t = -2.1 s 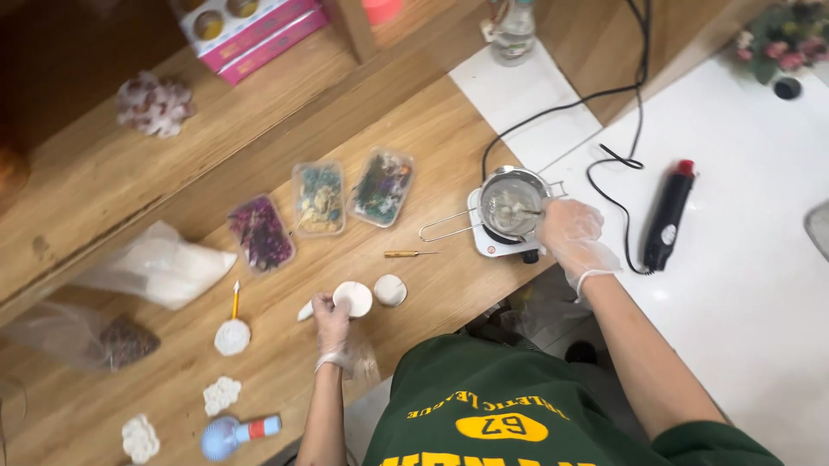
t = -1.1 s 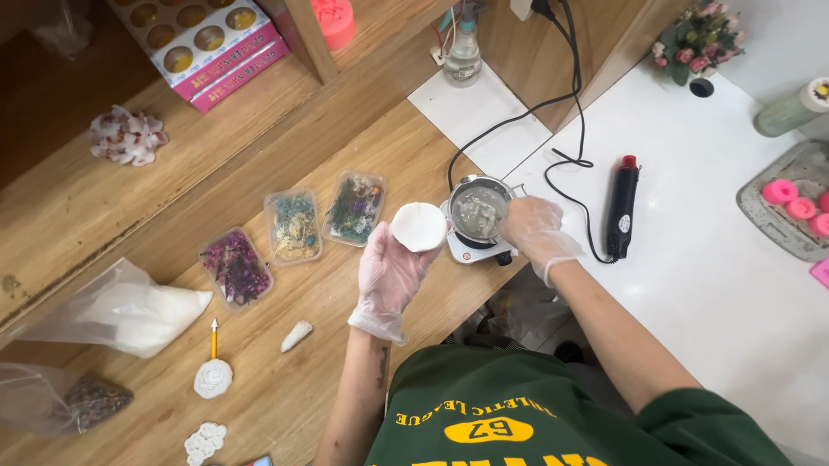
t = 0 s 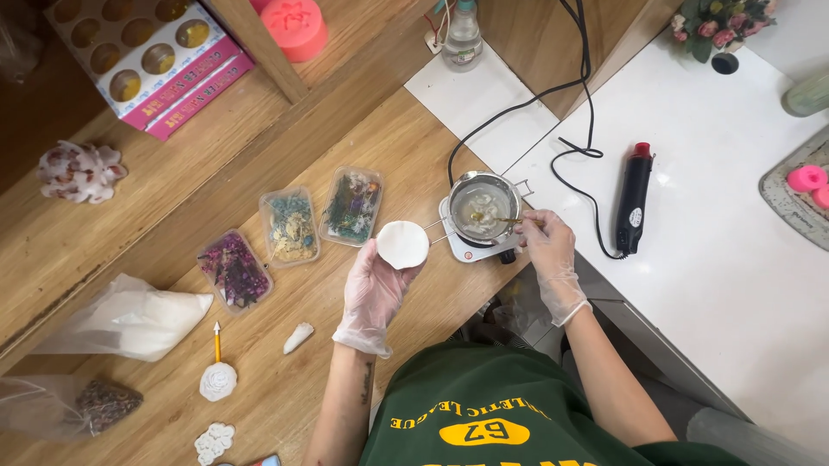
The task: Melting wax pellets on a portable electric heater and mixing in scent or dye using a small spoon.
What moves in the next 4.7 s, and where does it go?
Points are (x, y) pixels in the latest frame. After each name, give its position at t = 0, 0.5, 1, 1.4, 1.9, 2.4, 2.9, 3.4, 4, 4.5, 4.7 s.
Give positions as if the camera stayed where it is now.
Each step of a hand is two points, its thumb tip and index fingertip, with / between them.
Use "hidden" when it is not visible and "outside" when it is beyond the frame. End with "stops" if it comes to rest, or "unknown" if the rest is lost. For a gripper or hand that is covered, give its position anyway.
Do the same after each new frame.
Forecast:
round white mold cup: (402, 245) (414, 229) (474, 195) (468, 201) (426, 216) (444, 206) (475, 199) (442, 199) (424, 202) (451, 204) (470, 202)
small gold spoon: (510, 220) (506, 218) (516, 200) (509, 203) (505, 214) (521, 198) (517, 198) (509, 202) (507, 210) (521, 202) (505, 200)
left hand: (367, 240)/(394, 228) (386, 220)/(407, 212) (453, 178)/(471, 180) (446, 183)/(462, 184) (403, 205)/(419, 203) (423, 192)/(433, 191) (458, 182)/(468, 185) (425, 182)/(433, 187) (404, 186)/(417, 188) (434, 187)/(443, 191) (453, 184)/(463, 189)
right hand: (526, 221)/(522, 218) (532, 222)/(527, 218) (555, 209)/(547, 200) (548, 210)/(539, 203) (525, 213)/(519, 211) (559, 205)/(554, 200) (557, 204)/(548, 198) (533, 208)/(527, 203) (523, 208)/(518, 204) (561, 211)/(556, 205) (544, 207)/(537, 200)

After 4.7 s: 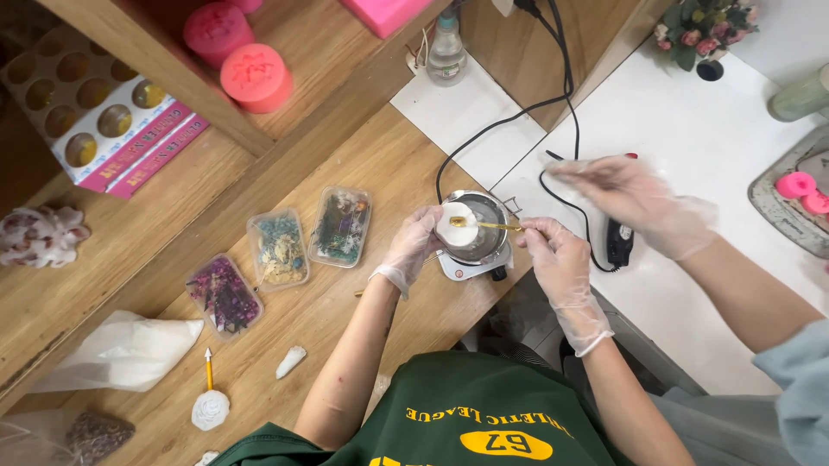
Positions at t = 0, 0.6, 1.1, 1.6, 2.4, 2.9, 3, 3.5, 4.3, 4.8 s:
round white mold cup: (456, 224) (434, 242) (451, 229) (453, 221) (422, 228) (417, 237) (417, 238) (422, 239) (457, 222) (453, 219)
small gold spoon: (490, 225) (460, 256) (496, 232) (505, 226) (510, 226) (504, 227) (510, 230) (493, 230) (499, 219) (507, 228)
left hand: (438, 207)/(448, 209) (413, 224)/(428, 226) (430, 213)/(443, 214) (436, 206)/(444, 204) (400, 217)/(411, 216) (397, 228)/(409, 225) (393, 229)/(407, 226) (400, 229)/(413, 225) (439, 213)/(449, 212) (437, 212)/(444, 205)
right hand: (529, 233)/(522, 225) (474, 269)/(471, 258) (528, 235)/(519, 231) (553, 227)/(539, 223) (535, 226)/(525, 221) (511, 220)/(505, 222) (527, 223)/(518, 223) (515, 227)/(505, 225) (539, 223)/(528, 218) (544, 224)/(530, 222)

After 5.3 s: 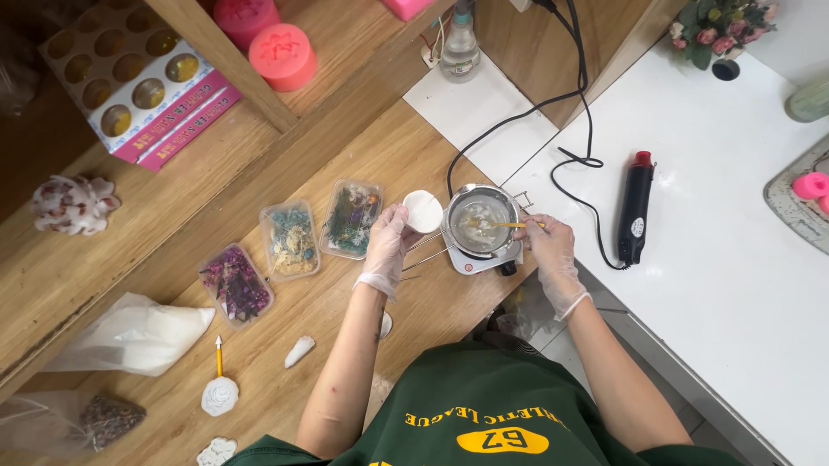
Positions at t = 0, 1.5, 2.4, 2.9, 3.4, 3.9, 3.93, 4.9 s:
round white mold cup: (421, 212) (456, 209) (432, 225) (403, 257) (395, 295) (446, 290) (447, 286) (445, 248)
small gold spoon: (508, 225) (528, 219) (521, 219) (512, 233) (512, 233) (510, 228) (509, 227) (522, 213)
left hand: (402, 205)/(411, 203) (440, 201)/(444, 199) (413, 218)/(419, 216) (374, 257)/(388, 247) (367, 299)/(377, 290) (419, 291)/(423, 283) (419, 290)/(423, 281) (421, 246)/(428, 244)
right hand: (530, 222)/(523, 221) (553, 217)/(544, 214) (539, 218)/(532, 216) (503, 281)/(512, 272) (516, 275)/(522, 267) (531, 227)/(528, 222) (530, 228)/(527, 222) (540, 215)/(529, 212)

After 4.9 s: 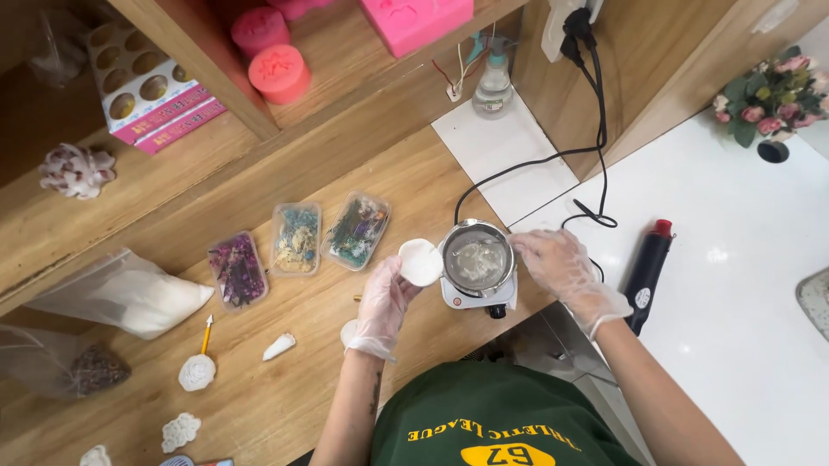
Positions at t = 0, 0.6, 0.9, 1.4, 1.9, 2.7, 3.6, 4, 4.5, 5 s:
round white mold cup: (418, 261) (415, 267) (423, 263) (424, 263) (423, 263) (423, 260) (444, 252) (469, 245) (462, 248) (432, 249)
small gold spoon: (506, 243) (512, 265) (504, 254) (504, 247) (503, 245) (507, 248) (521, 243) (509, 243) (526, 234) (509, 257)
left hand: (394, 255)/(404, 255) (390, 260)/(400, 258) (397, 257)/(406, 255) (400, 257)/(409, 255) (399, 256)/(406, 255) (400, 255)/(409, 253) (424, 243)/(428, 245) (449, 233)/(460, 236) (442, 237)/(453, 239) (411, 240)/(421, 242)
right hand: (518, 247)/(509, 243) (528, 266)/(519, 264) (517, 268)/(504, 259) (515, 258)/(505, 251) (514, 252)/(509, 251) (535, 245)/(529, 241) (565, 246)/(556, 242) (554, 242)/(545, 235) (571, 234)/(561, 228) (538, 253)/(530, 250)

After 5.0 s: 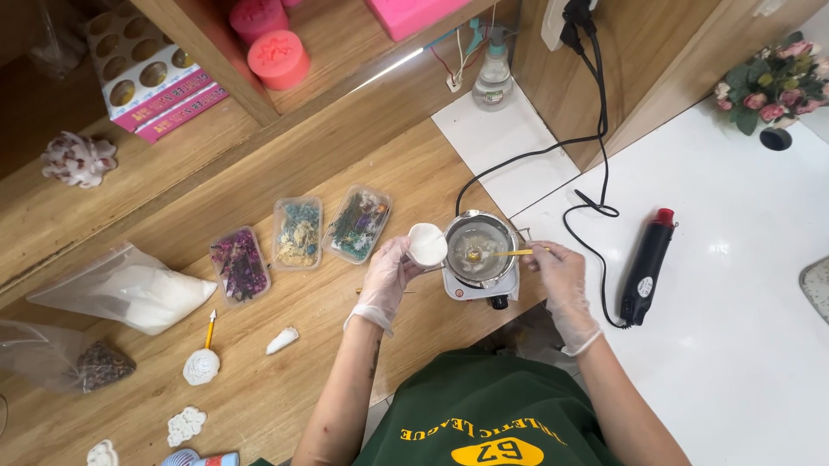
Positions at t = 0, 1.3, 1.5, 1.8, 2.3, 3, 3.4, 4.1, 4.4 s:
round white mold cup: (426, 245) (443, 248) (430, 247) (426, 252) (433, 254) (442, 245) (459, 246) (458, 254) (454, 252)
small gold spoon: (505, 252) (512, 240) (504, 249) (512, 243) (509, 243) (508, 237) (494, 240) (488, 240) (513, 232)
left hand: (405, 236)/(416, 237) (426, 238)/(432, 235) (412, 239)/(420, 238) (407, 241)/(416, 241) (413, 247)/(421, 245) (421, 236)/(432, 236) (440, 228)/(453, 232) stops
right hand: (534, 248)/(526, 245) (544, 236)/(538, 231) (525, 247)/(518, 244) (527, 241)/(522, 240) (539, 243)/(532, 241) (554, 238)/(547, 231) (534, 239)/(526, 232) (524, 241)/(516, 232) (546, 232)/(539, 226)

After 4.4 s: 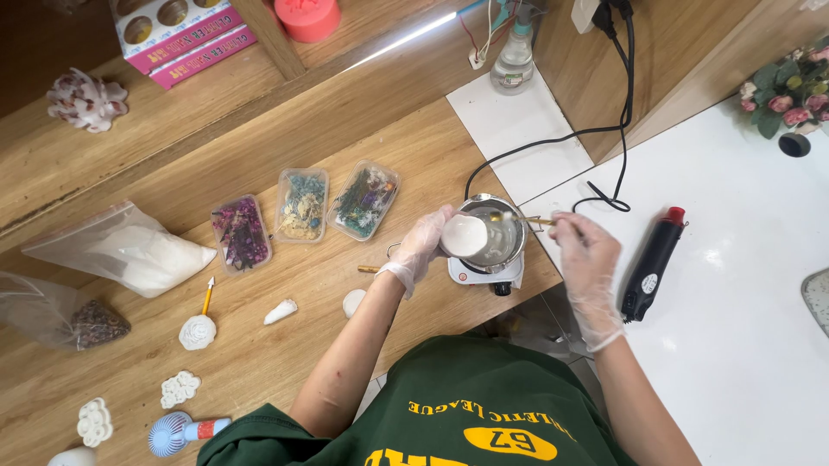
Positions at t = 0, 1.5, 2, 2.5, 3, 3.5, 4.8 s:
round white mold cup: (464, 236) (449, 231) (473, 231) (480, 228) (470, 227) (464, 218) (455, 224)
small gold spoon: (528, 219) (517, 237) (516, 220) (521, 218) (537, 230) (519, 228) (514, 234)
left hand: (448, 208)/(466, 220) (426, 217)/(440, 214) (450, 208)/(468, 213) (457, 209)/(472, 209) (460, 213)/(461, 206) (457, 212)/(454, 196) (447, 218)/(444, 203)
right hand: (563, 221)/(555, 214) (551, 232)/(543, 230) (556, 224)/(548, 215) (563, 221)/(557, 211) (579, 230)/(571, 225) (567, 232)/(559, 227) (545, 233)/(537, 229)

